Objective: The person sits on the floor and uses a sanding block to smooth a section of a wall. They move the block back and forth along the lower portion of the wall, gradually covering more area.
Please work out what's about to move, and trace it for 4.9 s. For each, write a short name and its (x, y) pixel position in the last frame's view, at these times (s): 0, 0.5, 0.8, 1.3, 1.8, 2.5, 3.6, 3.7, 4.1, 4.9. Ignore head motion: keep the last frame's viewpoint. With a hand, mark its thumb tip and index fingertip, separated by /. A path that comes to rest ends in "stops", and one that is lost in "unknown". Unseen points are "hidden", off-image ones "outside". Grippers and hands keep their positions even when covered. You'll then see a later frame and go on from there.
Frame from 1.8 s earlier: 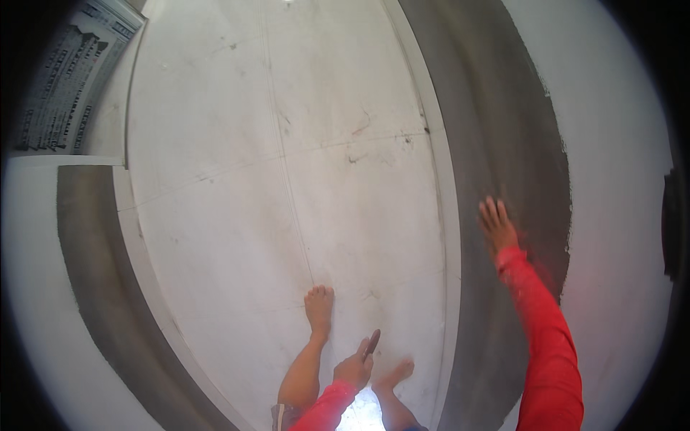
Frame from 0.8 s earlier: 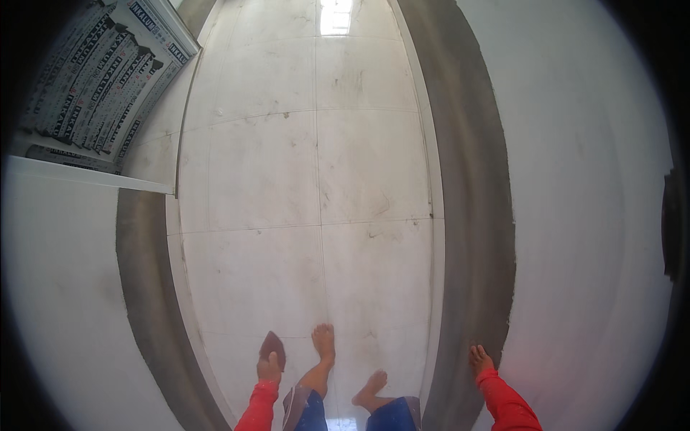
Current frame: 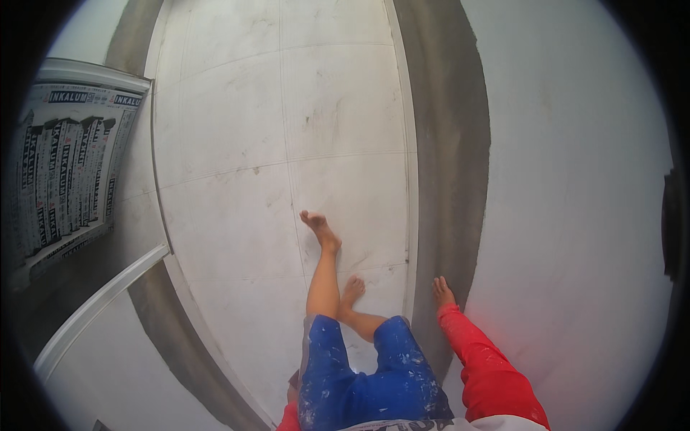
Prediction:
reddish-brown sanding block: (294, 379) (260, 326) (261, 270) (321, 232) (341, 320) (350, 187) (466, 204) (474, 167) (473, 185) (485, 84)
left hand: (305, 374)/(302, 369) (256, 323)/(258, 319) (257, 269)/(258, 268) (319, 229)/(320, 232) (334, 332)/(311, 349) (349, 182)/(353, 184) (458, 229)/(475, 207) (471, 196)/(486, 173) (481, 198)/(494, 180) (490, 106)/(492, 80)
right hand: (443, 299)/(432, 287) (440, 135)/(434, 114) (432, 97)/(426, 79) (420, 89)/(413, 76) (436, 200)/(432, 189) (363, 287)/(380, 310) (357, 228)/(360, 216) (353, 217)/(357, 212) (362, 202)/(366, 198) (363, 213)/(366, 208)

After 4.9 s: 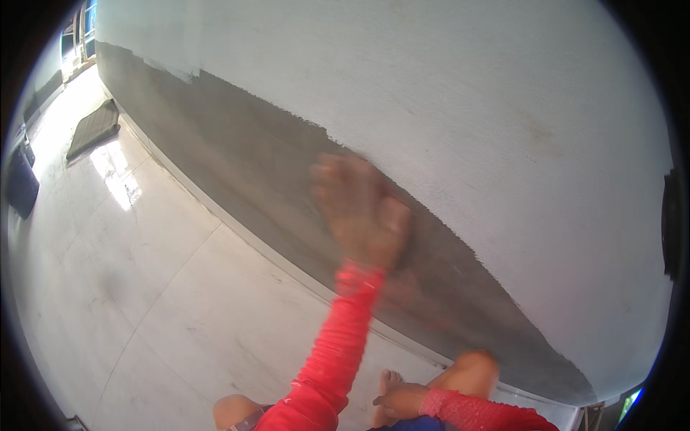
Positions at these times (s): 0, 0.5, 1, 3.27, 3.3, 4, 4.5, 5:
reddish-brown sanding block: (361, 178) (369, 257) (332, 247) (267, 216) (294, 228) (377, 280) (373, 274) (351, 268)
left hand: (395, 197)/(364, 163) (383, 263)/(346, 240) (344, 250)/(312, 233) (312, 232)/(275, 222) (313, 228)/(276, 219) (394, 284)/(356, 270) (389, 283)/(352, 268) (364, 274)/(332, 258)
right hand: (384, 408)/(377, 399) (390, 423)/(393, 418) outside outside outside outside/(360, 430) stops

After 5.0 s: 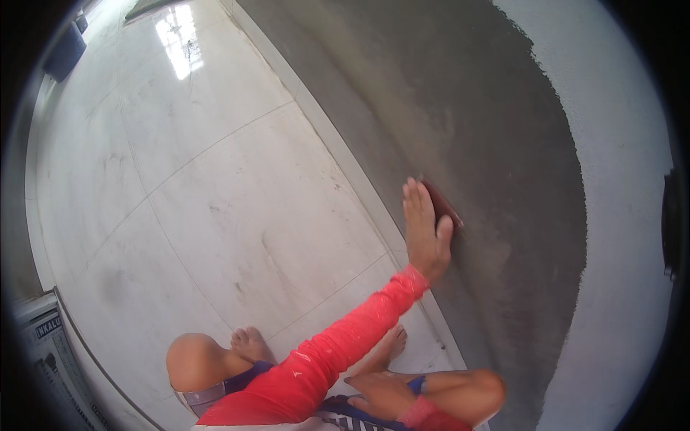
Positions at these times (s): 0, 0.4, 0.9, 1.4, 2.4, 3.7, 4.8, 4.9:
reddish-brown sanding block: (437, 205) (421, 198) (461, 161) (484, 101) (574, 122) (335, 123) (394, 154) (345, 93)
left hand: (448, 219)/(419, 184) (434, 210)/(405, 179) (477, 178)/(442, 131) (504, 117)/(471, 60) (594, 187)/(600, 108) (346, 123)/(323, 107) (407, 163)/(376, 137) (368, 104)/(338, 90)
right hand: (351, 400)/(349, 380) (350, 399)/(349, 380) (358, 389)/(358, 370) (358, 384)/(356, 361) (361, 372)/(359, 350) (391, 393)/(389, 368) (385, 389)/(387, 362) (387, 390)/(385, 364)

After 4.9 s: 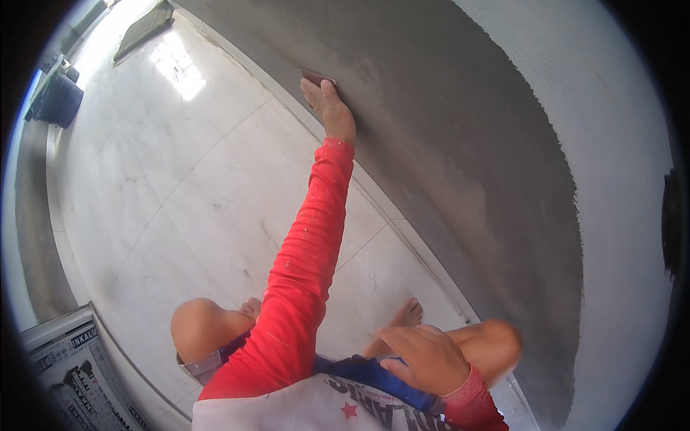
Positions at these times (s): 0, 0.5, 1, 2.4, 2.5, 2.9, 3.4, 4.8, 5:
reddish-brown sanding block: (318, 83) (308, 31) outside (416, 87) (407, 96) (382, 103) (318, 48) (266, 14) (287, 25)
left hand: (338, 87)/(314, 82) (328, 34)/(299, 27) outside (449, 110)/(415, 62) (436, 116)/(404, 69) (401, 124)/(371, 84) (330, 45)/(303, 45) (271, 17)/(265, 7) (300, 31)/(289, 17)
right hand: (387, 365)/(384, 337) (384, 374)/(390, 361) (367, 344)/(376, 334) (302, 412)/(314, 399) (289, 393)/(300, 377) (258, 313)/(247, 294) (353, 232)/(344, 210) (391, 276)/(381, 245) (378, 269)/(375, 243)

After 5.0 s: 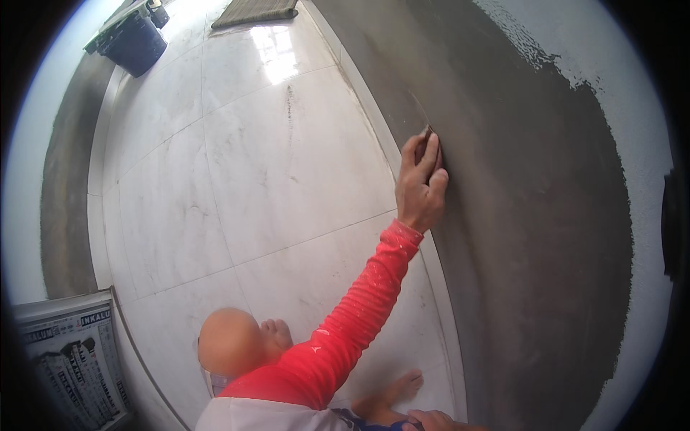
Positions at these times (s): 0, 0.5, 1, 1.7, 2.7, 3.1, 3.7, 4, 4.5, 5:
reddish-brown sanding block: (429, 151) (447, 173) (438, 133) (454, 172) (459, 179) (396, 109) (432, 188) (430, 165) (456, 292) (466, 331)
left hand: (440, 173)/(434, 137) (472, 191)/(447, 148) (455, 143)/(430, 114) (474, 179)/(444, 145) (479, 199)/(459, 160) (408, 112)/(390, 92) (448, 205)/(421, 176) (439, 179)/(418, 147) (467, 314)/(450, 268) (473, 340)/(453, 302)
right hand: outside/(407, 416) (407, 416)/(410, 403) (403, 419)/(410, 407) (418, 424)/(428, 397) (393, 409)/(400, 387) (378, 419)/(387, 391) (370, 408)/(376, 387) (371, 412)/(372, 389) (382, 423)/(390, 400) outside/(377, 411)

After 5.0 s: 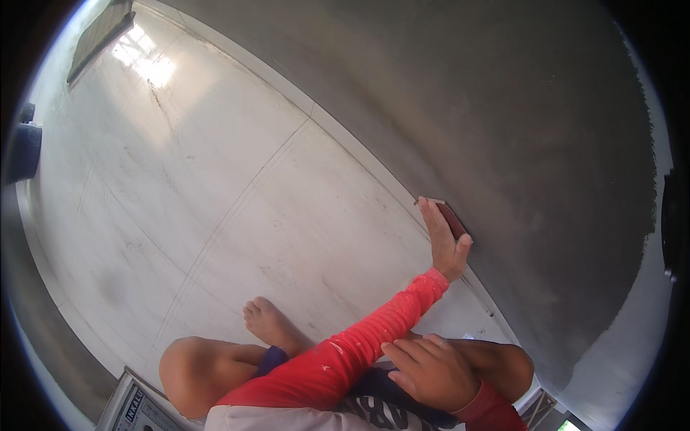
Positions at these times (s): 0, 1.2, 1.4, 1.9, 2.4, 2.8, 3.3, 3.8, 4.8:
reddish-brown sanding block: (446, 220) (448, 136) outside outside outside outside outside hidden hidden
left hand: (460, 226)/(417, 194) (466, 147)/(418, 104) outside outside outside outside (530, 12)/outside unknown
right hand: (396, 380)/(393, 352) (398, 359)/(398, 341) (390, 376)/(396, 357) (413, 354)/(411, 328) (420, 337)/(419, 304) (432, 327)/(433, 295) (438, 306)/(439, 275) (427, 302)/(428, 275) (421, 287)/(422, 262)

